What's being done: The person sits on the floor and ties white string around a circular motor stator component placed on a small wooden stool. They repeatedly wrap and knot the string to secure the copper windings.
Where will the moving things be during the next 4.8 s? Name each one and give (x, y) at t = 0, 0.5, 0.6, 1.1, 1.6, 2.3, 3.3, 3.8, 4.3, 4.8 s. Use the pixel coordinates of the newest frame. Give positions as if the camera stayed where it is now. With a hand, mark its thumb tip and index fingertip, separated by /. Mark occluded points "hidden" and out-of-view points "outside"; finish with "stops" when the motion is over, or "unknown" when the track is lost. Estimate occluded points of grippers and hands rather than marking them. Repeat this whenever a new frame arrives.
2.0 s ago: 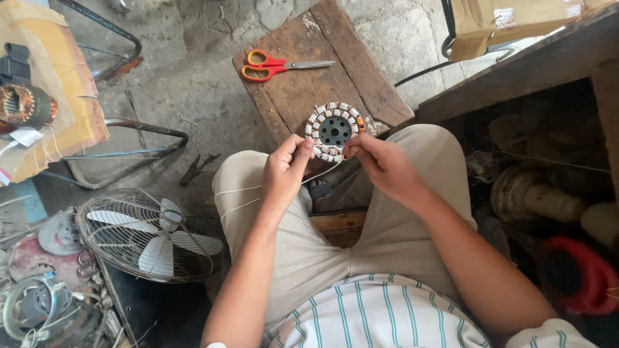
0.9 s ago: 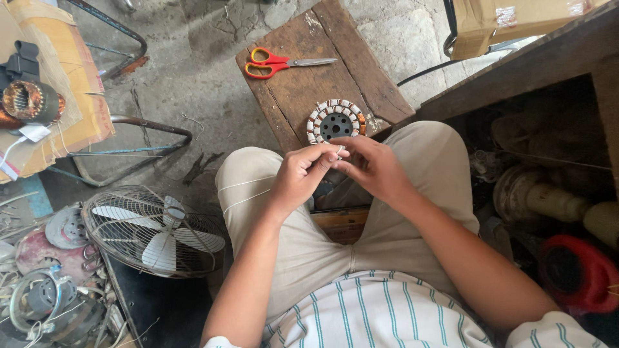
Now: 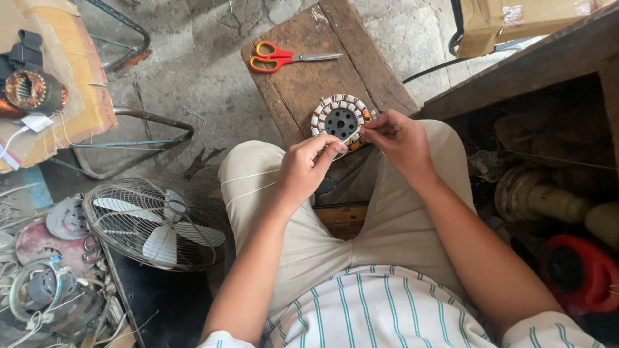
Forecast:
white string: (352, 136) (350, 136) (350, 136) (345, 134) (346, 146) (251, 174) (347, 178) (392, 214) (372, 208) (350, 178)
left hand: (339, 145)/(339, 146) (339, 145)/(340, 144) (339, 145)/(340, 144) (339, 141)/(335, 139) (336, 144)/(333, 142) (334, 142)/(329, 141) (343, 162)/(339, 155) (346, 166)/(342, 159) (366, 209)/(364, 206) (338, 212)/(336, 194)
right hand: (365, 131)/(368, 128) (363, 129)/(367, 126) (361, 130)/(366, 127) (354, 133)/(359, 128) (356, 153)/(367, 143) (345, 169)/(349, 162) (387, 257)/(397, 253) (565, 324)/(536, 317) (421, 196)/(411, 189) (364, 185)/(363, 195)

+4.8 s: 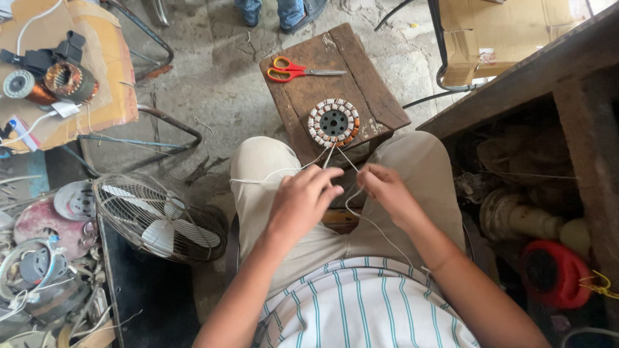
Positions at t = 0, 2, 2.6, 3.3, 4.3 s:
white string: (350, 164) (358, 213) (349, 214) (345, 211) (337, 194)
left hand: (340, 189)/(339, 174) (351, 200)/(356, 194) (355, 193)/(349, 188) (328, 158)/(341, 141) (322, 137)/(326, 134)
right hand: (361, 176)/(360, 185) outside (350, 173)/(350, 175) (345, 162)/(347, 166) (336, 296)/(347, 289)

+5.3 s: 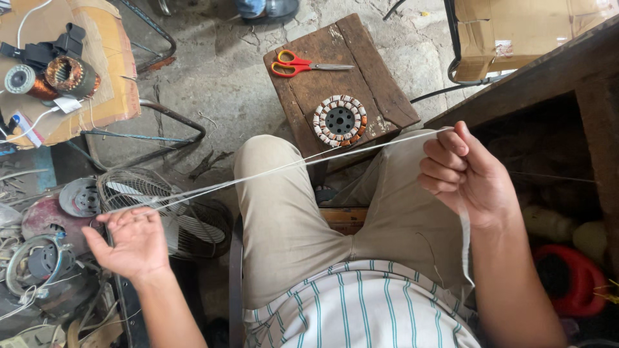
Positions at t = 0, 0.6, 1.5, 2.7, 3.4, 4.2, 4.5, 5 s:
white string: (290, 166) (291, 166) (343, 180) (345, 136) (339, 129) (336, 136) (338, 135) (333, 133)
left hand: (81, 229)/(105, 225) (228, 191)/(213, 174) (291, 181)/(286, 160) (329, 127)/(332, 134) (321, 127)/(324, 134) stops
right hand: (465, 124)/(467, 157) (432, 134)/(411, 159) (402, 152)/(393, 179) (365, 139)/(363, 147) (366, 133)/(362, 126) (352, 136)/(353, 131) (352, 136)/(351, 125) (350, 136)/(354, 131)

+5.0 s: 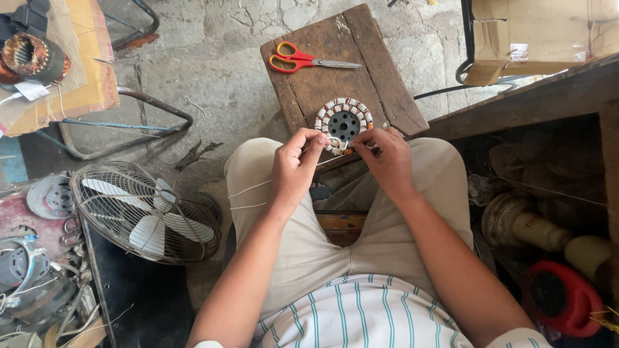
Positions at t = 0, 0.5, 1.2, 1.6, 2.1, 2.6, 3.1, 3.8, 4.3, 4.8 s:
white string: (338, 144) (336, 148) (340, 137) (337, 137) (333, 158) (259, 181) (341, 159) (345, 159) (342, 158) (347, 157)
left hand: (323, 137)/(325, 142) (325, 137)/(326, 143) (325, 137)/(327, 142) (327, 138)/(329, 142) (330, 138)/(333, 141) (343, 147)/(341, 144) (344, 168)/(334, 166) (346, 162)/(343, 159) (344, 167)/(340, 161) (347, 166)/(346, 159)
right hand: (355, 145)/(359, 141) (353, 147)/(352, 138) (355, 143)/(356, 140) (352, 147)/(357, 144) (349, 162)/(361, 159) (350, 169)/(358, 170) (339, 227)/(344, 217) (345, 158)/(345, 160) (347, 184)/(354, 183) (345, 158)/(346, 159)

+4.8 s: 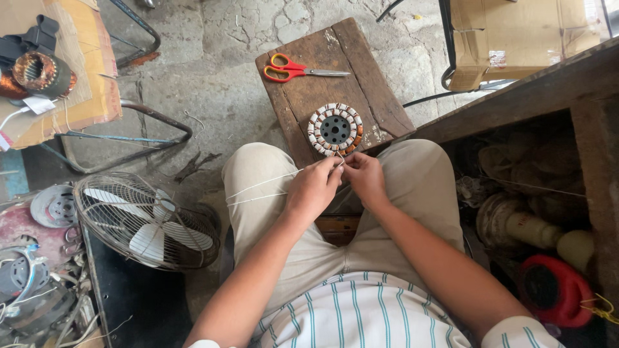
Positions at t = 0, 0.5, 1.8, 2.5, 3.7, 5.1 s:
white string: (341, 161) (340, 160) (340, 161) (341, 158) (341, 182) (343, 173)
left hand: (341, 169)/(340, 163) (339, 169)/(339, 163) (342, 167)/(337, 170) (343, 167)/(337, 169) (342, 165)/(335, 168) (362, 224)/(361, 232)
right hand: (340, 162)/(341, 164) (348, 181)/(356, 179) (339, 201)/(341, 200) (340, 160)/(341, 166) (343, 217)/(350, 214) (342, 219)/(348, 216)

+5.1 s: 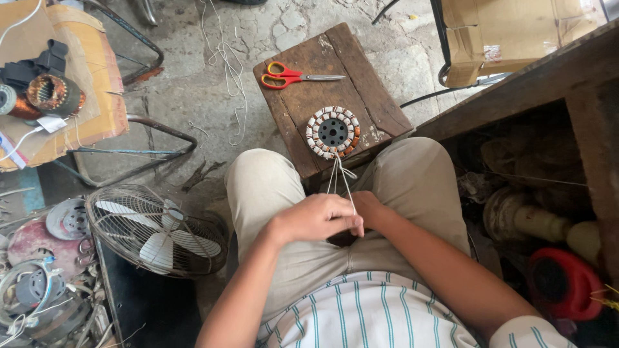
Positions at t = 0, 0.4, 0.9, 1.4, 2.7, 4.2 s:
white string: (340, 176) (337, 186) (327, 193) (329, 181) (341, 160) (337, 163)
left hand: (358, 224)/(357, 233) (357, 240)/(360, 213) (334, 269)/(341, 263) (337, 238)/(341, 222) (325, 157)/(350, 162) (324, 143)/(340, 151)
right hand: (343, 223)/(349, 220) (343, 217)/(344, 211) (346, 213)/(348, 210) (336, 163)/(344, 162) (336, 163)/(344, 166) (338, 174)/(344, 177)

